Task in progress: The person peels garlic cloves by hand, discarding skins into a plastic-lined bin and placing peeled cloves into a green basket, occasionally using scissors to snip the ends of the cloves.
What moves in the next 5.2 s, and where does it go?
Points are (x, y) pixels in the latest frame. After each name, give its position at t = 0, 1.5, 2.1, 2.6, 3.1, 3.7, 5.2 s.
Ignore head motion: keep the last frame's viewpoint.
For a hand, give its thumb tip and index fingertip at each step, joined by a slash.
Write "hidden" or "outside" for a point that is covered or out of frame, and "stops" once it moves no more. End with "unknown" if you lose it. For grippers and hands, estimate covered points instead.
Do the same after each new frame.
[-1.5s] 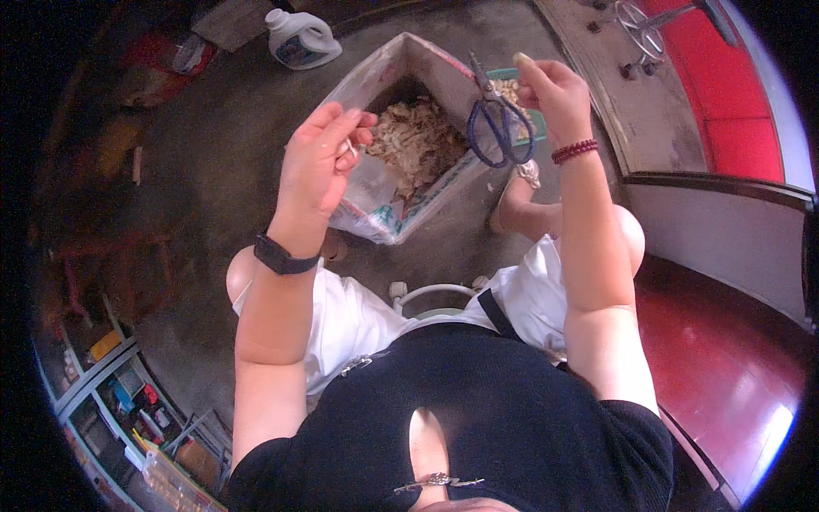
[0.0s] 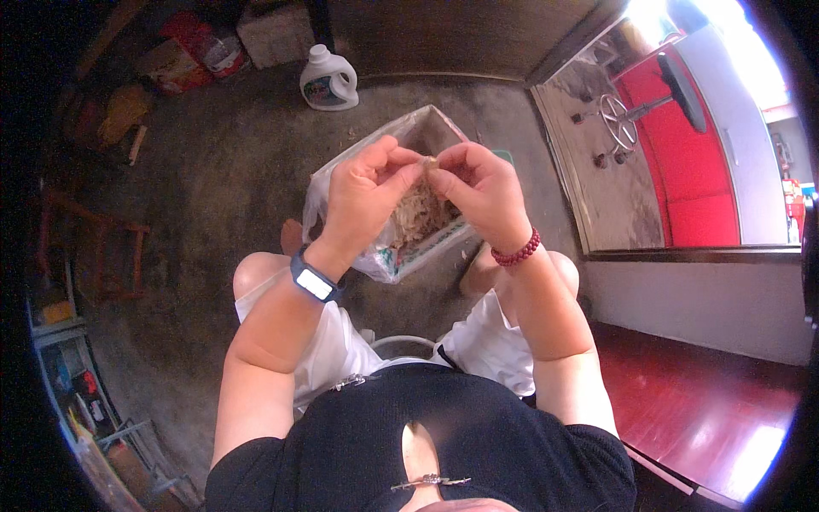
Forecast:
garlic clove: (429, 163) (433, 153) (407, 142) (418, 154) (420, 162) (418, 165) (426, 160)
left hand: (416, 167)/(418, 161) (426, 169)/(429, 149) (399, 145)/(390, 133) (413, 158)/(396, 131) (411, 163)/(404, 159) (404, 164)/(403, 162) (420, 166)/(416, 159)
right hand: (433, 175)/(436, 167) (443, 153)/(436, 159) (437, 162)/(432, 168) (427, 162)/(423, 151) (427, 167)/(424, 159) (425, 170)/(422, 162) (437, 162)/(432, 161)

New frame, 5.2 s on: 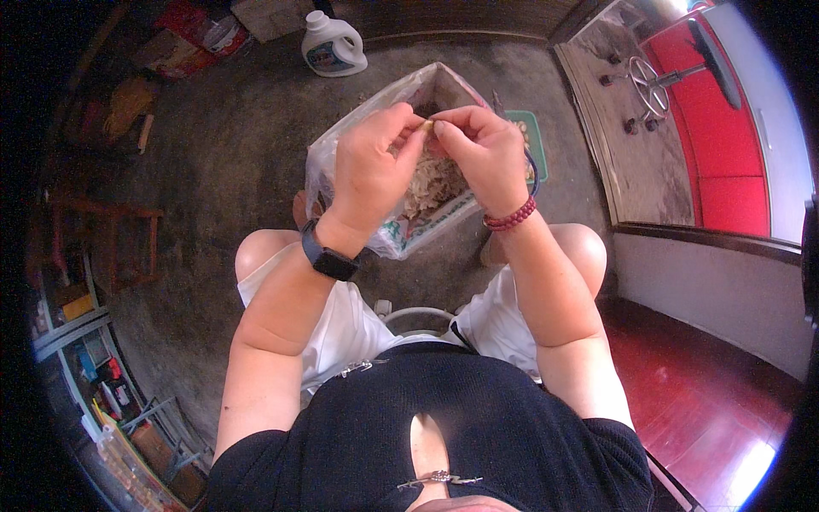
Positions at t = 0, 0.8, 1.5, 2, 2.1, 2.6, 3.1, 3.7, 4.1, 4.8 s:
garlic clove: (427, 125) (410, 114) (427, 128) (426, 122) (411, 111) (420, 124) (428, 138) (420, 126) (387, 112) (357, 137)
left hand: (420, 132)/(415, 124) (410, 118)/(403, 111) (421, 137)/(418, 128) (422, 127)/(419, 124) (412, 121)/(409, 116) (416, 132)/(412, 121) (421, 146)/(425, 136) (398, 128)/(392, 116) (371, 120)/(377, 105) (345, 131)/(345, 125)
right hand: (440, 126)/(435, 126) (436, 131)/(433, 124) (437, 128)/(436, 127) (442, 125)/(446, 125) (439, 126)/(445, 128) (448, 124)/(442, 119) (442, 128)/(434, 132) (435, 120)/(428, 129) (397, 115)/(397, 126) (379, 148)/(367, 139)

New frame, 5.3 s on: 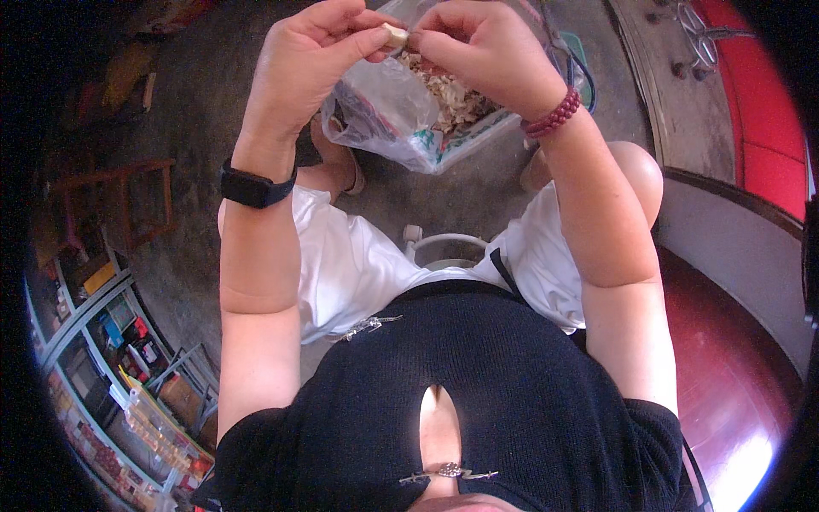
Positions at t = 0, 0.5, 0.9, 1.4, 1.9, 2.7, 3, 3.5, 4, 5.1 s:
garlic clove: (394, 36) (416, 21) (422, 6) (430, 12) (444, 43) (423, 13) (434, 22) (448, 42) (434, 22) (446, 29)
left hand: (379, 31)/(389, 20) (408, 18)/(405, 11) (399, 13)/outside (416, 14)/outside (433, 52)/(440, 33) (400, 18)/outside (411, 24)/outside (437, 50)/(447, 33) (408, 24)/outside (444, 31)/(449, 19)
right hand: (418, 38)/(420, 54) (431, 26)/(442, 34) (449, 13)/(441, 29) (470, 6)/(468, 2) (460, 43)/(466, 32) (472, 51)/(468, 36) (474, 32)/(479, 21) (469, 42)/(477, 33) (468, 61)/(479, 54) (467, 39)/(466, 39)

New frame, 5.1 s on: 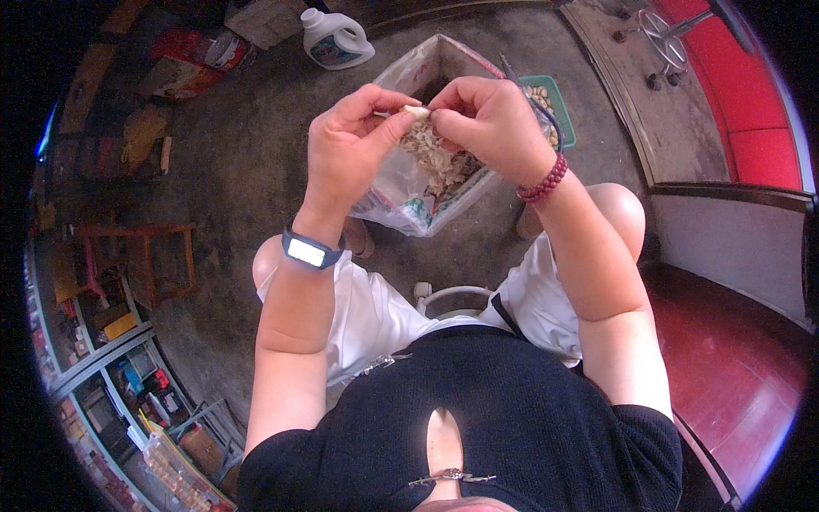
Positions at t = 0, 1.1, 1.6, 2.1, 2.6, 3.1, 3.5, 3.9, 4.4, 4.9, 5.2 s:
translucent plastic bag: (394, 187) (394, 187) (394, 187) (394, 187) (394, 187) (374, 164) (407, 152) (475, 145) (497, 134) (479, 141) (468, 144)
left hand: (413, 116)/(416, 104) (395, 111)/(385, 95) (404, 106)/(394, 94) (375, 121)/(348, 95) (336, 175)/(290, 163) (304, 168)/(317, 161) (342, 102)/(354, 96) (421, 190)/(414, 188) (378, 191)/(367, 188) (375, 197)/(364, 194) (380, 200)/(369, 197)
right hand: (434, 118)/(435, 116) (448, 103)/(445, 95) (426, 115)/(428, 93) (550, 67)/(544, 64) (562, 102)/(568, 91) (449, 109)/(452, 86) (408, 148)/(410, 143) (459, 161)/(467, 154) (497, 231)/(504, 218) (512, 226)/(514, 199) (518, 203)/(520, 187)

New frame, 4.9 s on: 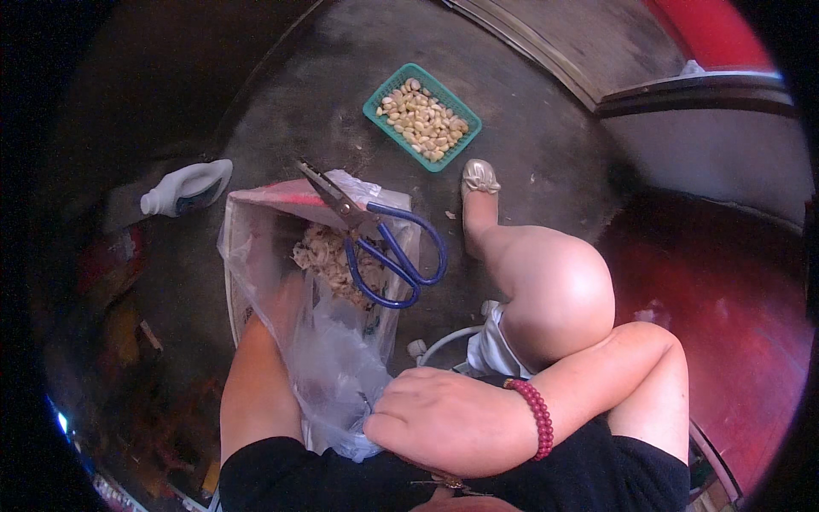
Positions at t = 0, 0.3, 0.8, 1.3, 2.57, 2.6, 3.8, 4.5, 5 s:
translucent plastic bag: (335, 352) (332, 343) (327, 343) (330, 355) (284, 335) (285, 332) (258, 408) stops
garlic bulb: hidden hidden hidden hidden hidden hidden (241, 375) (259, 362) (250, 359)
left hand: (325, 300)/(315, 300) (332, 295)/(321, 297) (336, 290)/(323, 293) (336, 283)/(321, 285) (240, 312)/(244, 318) (237, 309)/(244, 316) (215, 377)/(218, 354) (228, 369)/(257, 347) (228, 349)/(256, 349)
right hand: (403, 452)/(391, 432) (398, 430)/(393, 412) (386, 421)/(384, 405) (395, 441)/(388, 426) (330, 392)/(294, 386) (330, 390)/(295, 383) (260, 386)/(229, 366) (242, 340)/(234, 330) (231, 346)/(232, 350)

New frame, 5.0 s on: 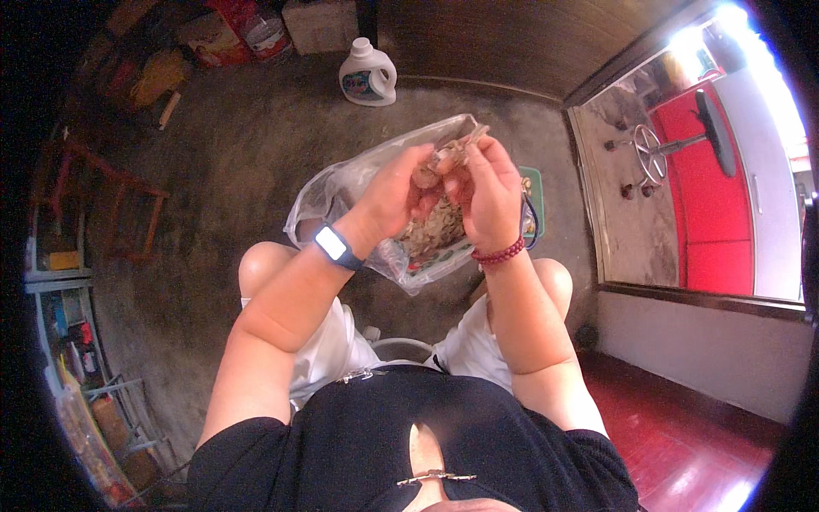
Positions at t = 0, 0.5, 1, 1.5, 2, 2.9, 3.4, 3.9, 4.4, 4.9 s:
garlic bulb: (438, 165) (401, 171) (404, 156) (407, 177) (429, 172) (453, 175) (466, 162) (442, 167) (453, 174) (452, 181)
left hand: (425, 147)/(436, 169) (394, 139)/(404, 153) (394, 127)/(421, 133) (413, 147)/(418, 151) (421, 151)/(436, 148) (444, 165)/(441, 176) (436, 180)/(440, 173) (428, 149)/(434, 154) (462, 180)/(464, 166) (466, 188)/(468, 177)
right hand: (472, 146)/(463, 148) (401, 176)/(408, 171) (425, 140)/(429, 152) (457, 165)/(461, 152) (432, 177)/(439, 160) (444, 186)/(458, 154) (460, 176)/(469, 144) (448, 182)/(458, 155) (477, 162)/(467, 166) (485, 154)/(478, 163)

